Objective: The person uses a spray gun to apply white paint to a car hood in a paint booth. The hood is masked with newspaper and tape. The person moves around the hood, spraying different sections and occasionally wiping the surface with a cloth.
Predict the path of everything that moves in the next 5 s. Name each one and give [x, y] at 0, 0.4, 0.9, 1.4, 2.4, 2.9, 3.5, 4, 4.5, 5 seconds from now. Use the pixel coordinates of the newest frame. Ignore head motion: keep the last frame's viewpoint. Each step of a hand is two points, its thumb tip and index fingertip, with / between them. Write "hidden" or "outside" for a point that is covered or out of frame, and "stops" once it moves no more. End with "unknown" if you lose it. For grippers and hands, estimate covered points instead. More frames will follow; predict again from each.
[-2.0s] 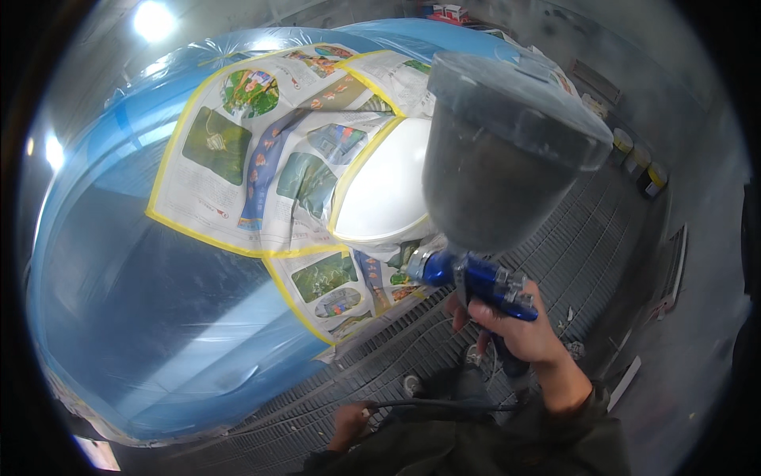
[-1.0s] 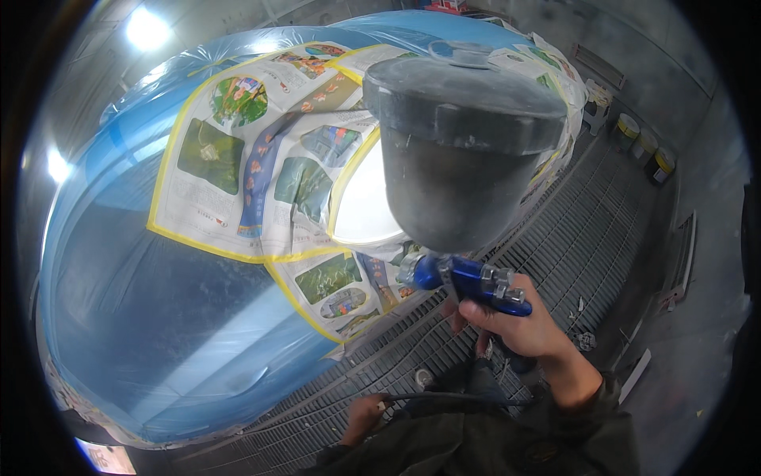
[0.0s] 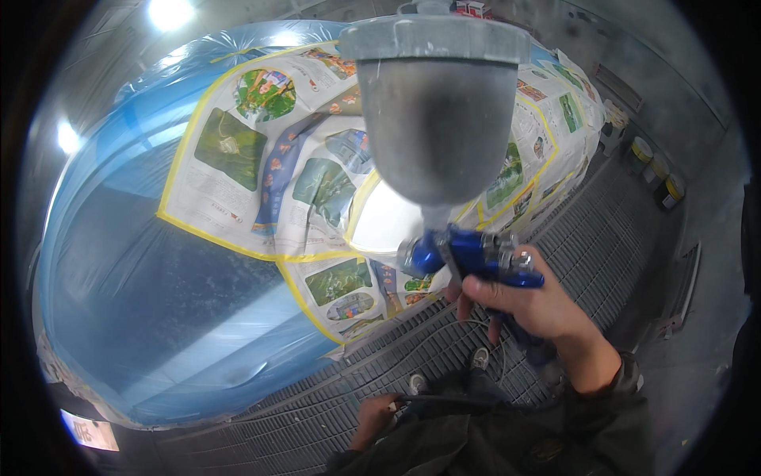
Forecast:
blue spray gun with gray paint cup: [445, 243] [444, 221] [514, 170] [498, 220] [486, 274] [527, 221] [468, 217] [531, 157] [547, 234] [559, 255]
black air hose: [454, 400] [452, 396] [459, 391] [461, 390] [440, 404] [451, 395] [451, 389] [452, 388] [452, 393] [469, 396]
left hand: [402, 404]/[402, 399] [403, 403]/[401, 397] [404, 404]/[402, 398] [404, 407]/[404, 400] [389, 413]/[390, 407] [400, 408]/[397, 402] [401, 403]/[401, 396] [402, 405]/[403, 398] [403, 408]/[404, 401] [420, 419]/[422, 412]
right hand: [470, 276]/[462, 276] [462, 257]/[457, 260] [522, 205]/[509, 203] [514, 254]/[502, 258] [491, 315]/[482, 280] [524, 263]/[515, 263] [472, 267]/[469, 264] [530, 198]/[523, 198] [549, 275]/[536, 271] [581, 286]/[550, 283]

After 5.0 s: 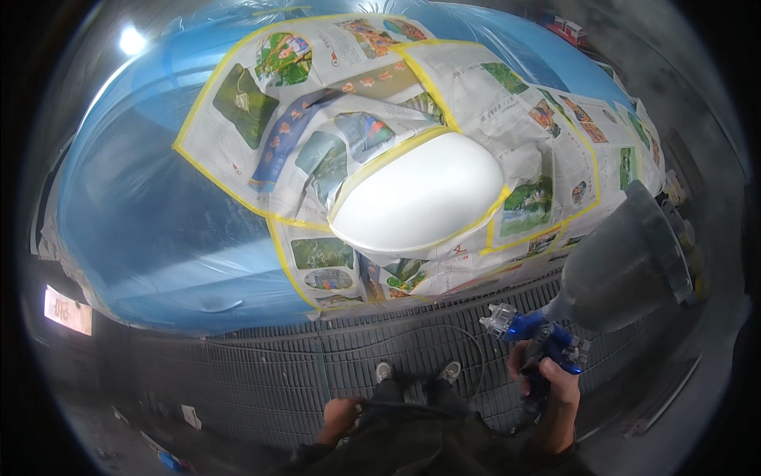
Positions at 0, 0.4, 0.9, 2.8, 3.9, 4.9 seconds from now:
blue spray gun with gray paint cup: [541, 321] [539, 346] [540, 397] [501, 345] [551, 341] [549, 323]
black air hose: [414, 406] [408, 404] [421, 411] [407, 395] [415, 385] [416, 394]
left hand: [359, 407]/[365, 402] [355, 401]/[360, 398] [365, 402]/[372, 399] [354, 391]/[358, 387] [367, 382]/[370, 379] [359, 397]/[365, 393]
right hand: [545, 365]/[520, 344] [538, 391]/[519, 369] [530, 440]/[528, 391] [480, 403]/[479, 367] [536, 397]/[530, 357] [546, 367]/[531, 347]

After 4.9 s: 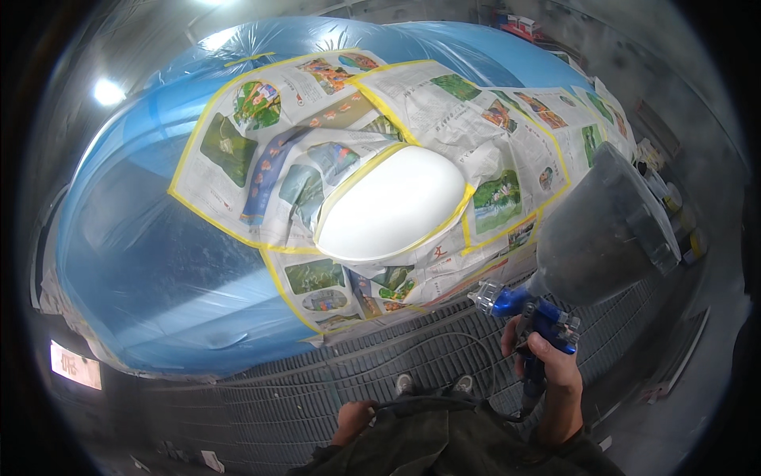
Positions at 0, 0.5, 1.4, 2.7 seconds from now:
blue spray gun with gray paint cup: [527, 297] [483, 240] [466, 307] [577, 275]
black air hose: [428, 400] [429, 400] [423, 412] [470, 398]
left hand: [372, 411]/[378, 407] [379, 408]/[384, 400] [370, 406]/[374, 404] [432, 422]/[428, 419]
right hand: [532, 338]/[516, 324] [491, 294]/[478, 290] [451, 364]/[455, 343] [582, 323]/[567, 300]

